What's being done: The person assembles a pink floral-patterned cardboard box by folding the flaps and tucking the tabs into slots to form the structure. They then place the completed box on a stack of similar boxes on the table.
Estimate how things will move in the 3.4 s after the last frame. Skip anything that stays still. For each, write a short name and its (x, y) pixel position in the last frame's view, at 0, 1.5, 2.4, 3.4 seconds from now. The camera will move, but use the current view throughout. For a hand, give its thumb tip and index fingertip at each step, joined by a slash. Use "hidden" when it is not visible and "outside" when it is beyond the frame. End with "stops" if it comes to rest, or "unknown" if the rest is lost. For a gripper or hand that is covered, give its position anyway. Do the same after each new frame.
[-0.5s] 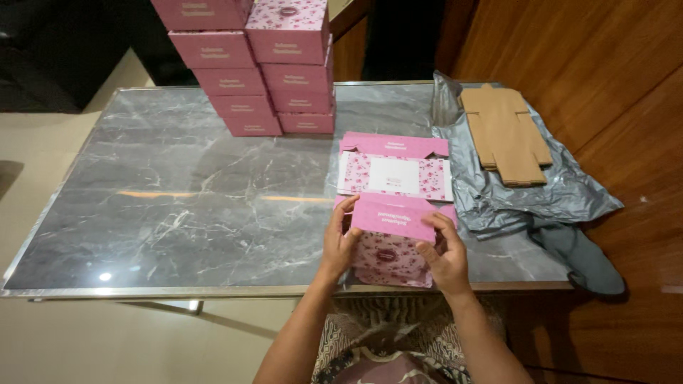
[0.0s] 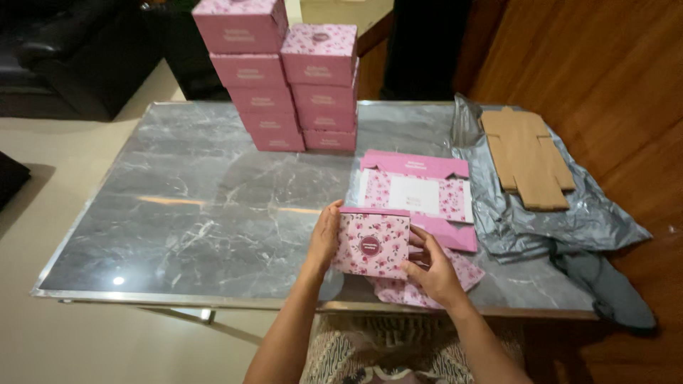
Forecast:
assembled pink floral box: (372, 243) (319, 42) stops
flat pink floral box blank with brown back: (418, 210) (418, 210) (414, 226) (496, 201)
left hand: (333, 209)/(341, 202) (323, 84)/(306, 61) (370, 270)/(366, 250) (366, 262)/(361, 239)
right hand: (403, 263)/(414, 230) (387, 32)/(380, 32) (400, 315)/(393, 293) (557, 252)/(562, 254)

